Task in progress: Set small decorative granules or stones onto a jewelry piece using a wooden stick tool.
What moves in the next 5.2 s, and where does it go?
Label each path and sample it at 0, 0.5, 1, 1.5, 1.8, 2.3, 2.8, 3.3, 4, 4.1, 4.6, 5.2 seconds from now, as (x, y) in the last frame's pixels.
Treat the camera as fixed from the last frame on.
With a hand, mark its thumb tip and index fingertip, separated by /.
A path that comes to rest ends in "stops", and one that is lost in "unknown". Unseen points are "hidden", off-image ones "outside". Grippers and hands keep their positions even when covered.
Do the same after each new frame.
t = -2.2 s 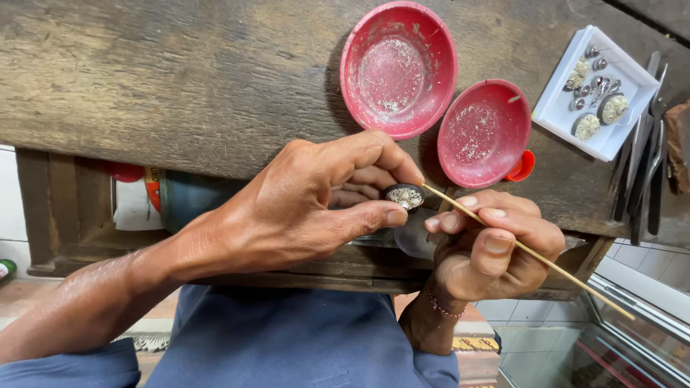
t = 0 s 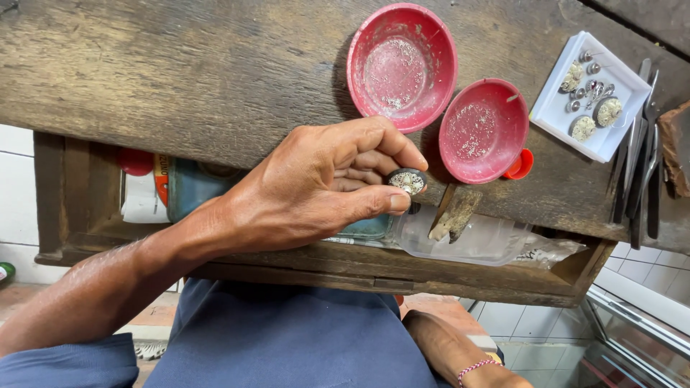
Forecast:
oval black and silver jewelry piece: (406, 181) (407, 183) (413, 186) (425, 186) (423, 182) (423, 183) (423, 184) (426, 183) (423, 185) (422, 187) (422, 185) (419, 175)
thin wooden stick: hidden hidden hidden (648, 262) (635, 249) (638, 244) (632, 241) (634, 241) (634, 240) (636, 240) (609, 226) (569, 233)
left hand: (406, 207)/(420, 173) (406, 207)/(418, 173) (412, 210)/(422, 179) (417, 209)/(428, 174) (413, 207)/(424, 169) (412, 208)/(426, 170) (414, 208)/(428, 170) (417, 206)/(430, 171) (414, 207)/(428, 172) (414, 207)/(427, 173) (419, 207)/(433, 175) (418, 198)/(438, 165)

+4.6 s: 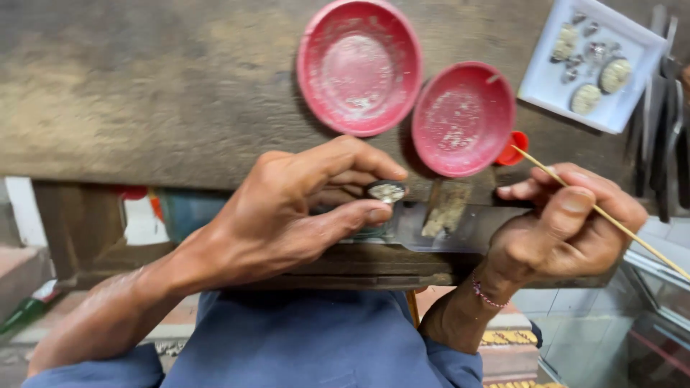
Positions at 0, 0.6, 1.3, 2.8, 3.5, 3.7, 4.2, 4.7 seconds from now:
oval black and silver jewelry piece: (386, 192) (379, 183) (377, 184) (379, 209) (359, 199) (358, 198) (358, 198) (365, 176)
thin wooden stick: (604, 214) (541, 235) (533, 222) (561, 231) (488, 167) (487, 167) (486, 166) (512, 191)
left hand: (385, 216)/(397, 180) (380, 208)/(398, 171) (378, 206)/(404, 164) (382, 229)/(406, 197) (351, 217)/(376, 189) (350, 216)/(375, 190) (351, 214)/(373, 188) (367, 193)/(386, 163)
right hand: (586, 188)/(571, 180) (496, 215)/(490, 198) (490, 205)/(482, 196) (510, 198)/(513, 177) (414, 121)/(426, 121) (411, 123)/(425, 121) (410, 124)/(422, 122) (456, 163)/(480, 159)

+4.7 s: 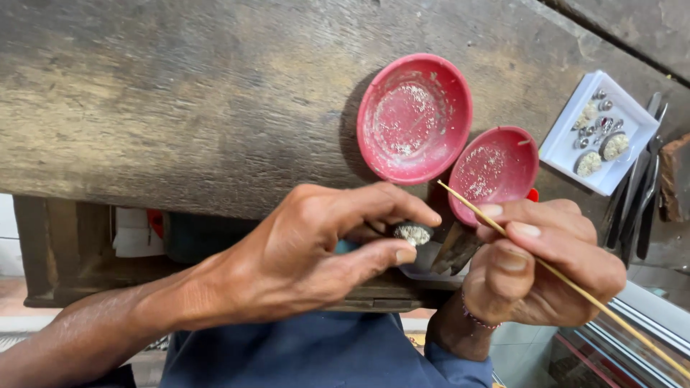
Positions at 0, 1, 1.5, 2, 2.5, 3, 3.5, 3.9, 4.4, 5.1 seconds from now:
oval black and silver jewelry piece: (412, 233) (422, 233) (424, 234) stops
thin wooden stick: (565, 280) (554, 296) (552, 296) (553, 297) (555, 297) (562, 302) (560, 298) stops
left hand: (412, 251)/(435, 224) (421, 256)/(448, 221) (420, 258)/(444, 222) (421, 257)/(447, 224) (422, 256)/(447, 224) (422, 261)/(448, 230) stops
right hand: (513, 243)/(529, 237) (511, 272)/(515, 267) (508, 269)/(513, 264) (509, 270)/(510, 265) (516, 276)/(516, 265) (524, 280)/(516, 266) (522, 278)/(516, 264) (516, 273)/(508, 259) (513, 271)/(507, 257) (517, 276)/(510, 259)

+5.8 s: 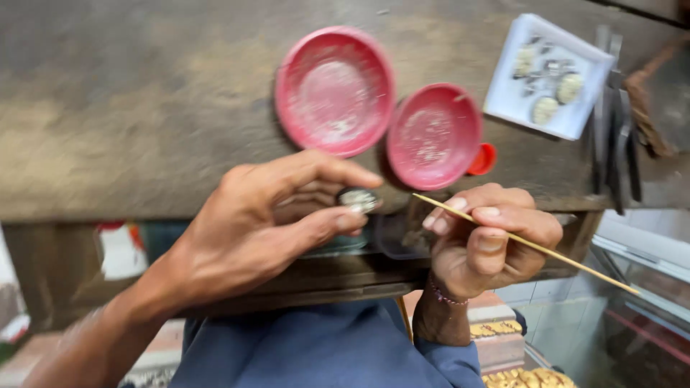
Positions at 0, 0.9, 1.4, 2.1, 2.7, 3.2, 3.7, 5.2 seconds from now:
oval black and silver jewelry piece: (359, 200) (375, 193) (375, 193) (374, 194) (373, 193) (365, 196) (358, 198) (358, 199)
thin wooden stick: (526, 242) (575, 208) (565, 205) (560, 206) (565, 204) (543, 232) (508, 238) (504, 233)
left hand: (357, 222)/(375, 185) (370, 214)/(381, 183) (371, 212)/(385, 181) (370, 212)/(382, 181) (370, 213)/(382, 182) (365, 216)/(379, 184) (362, 220)/(369, 189) (359, 222)/(371, 190)
right hand: (494, 228)/(491, 217) (534, 174)/(531, 176) (517, 167)/(518, 170) (508, 167)/(511, 167) (516, 174)/(517, 169) (503, 211)/(501, 204) (464, 220)/(462, 210) (453, 219)/(455, 208)

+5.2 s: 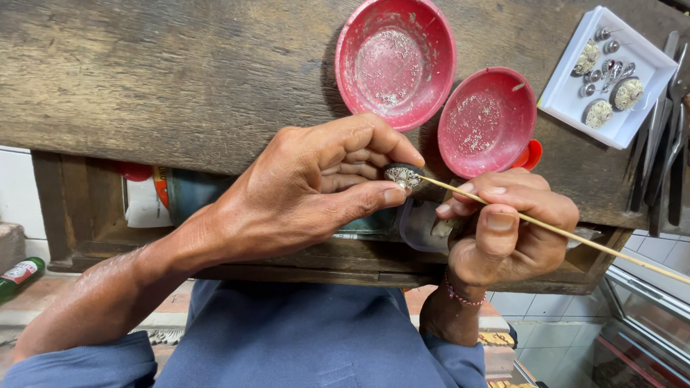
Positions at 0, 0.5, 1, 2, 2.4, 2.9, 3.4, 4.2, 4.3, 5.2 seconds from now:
oval black and silver jewelry piece: (403, 177) (403, 177) (402, 177) (402, 178) (402, 177) (403, 178) (407, 178) (413, 186) (415, 188) (424, 192)
thin wooden stick: (554, 230) (553, 230) (552, 229) (551, 230) (550, 228) (549, 229) (565, 235) (571, 253) (573, 258) (524, 246)
left hand: (403, 200)/(418, 169) (402, 199)/(417, 169) (403, 200)/(416, 170) (401, 199)/(418, 171) (401, 200)/(417, 169) (402, 198)/(416, 171) (406, 197)/(418, 167) (406, 208)/(419, 177) (408, 211)/(421, 180) (421, 216)/(427, 181)
right hand: (501, 209)/(500, 200) (504, 208)/(504, 203) (501, 206)/(497, 197) (503, 207)/(499, 198) (503, 206)/(499, 197) (501, 206)/(499, 198) (509, 208)/(503, 202) (513, 221)/(504, 209) (519, 226)/(510, 212) (503, 235)/(507, 218)

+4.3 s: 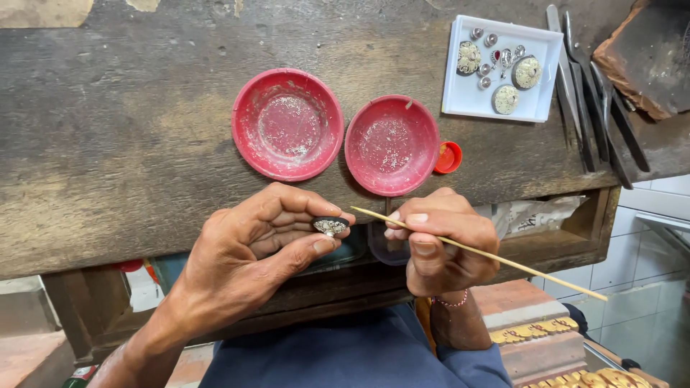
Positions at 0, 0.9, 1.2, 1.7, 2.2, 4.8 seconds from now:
oval black and silver jewelry piece: (330, 225) (337, 227) (338, 229) (340, 238) (340, 235) (362, 237)
thin wooden stick: (479, 252) (435, 252) (407, 250) (394, 256) (389, 251) (411, 241)
left hand: (328, 247)/(334, 216) (339, 249)/(339, 216) (340, 250)/(339, 214) (340, 260)/(345, 227) (340, 257)/(343, 224) unknown
right hand: (422, 236)/(419, 223) (413, 247)/(416, 230) (355, 269)/(390, 235) (348, 263)/(380, 239) (350, 253)/(373, 237) (359, 261)/(396, 233)

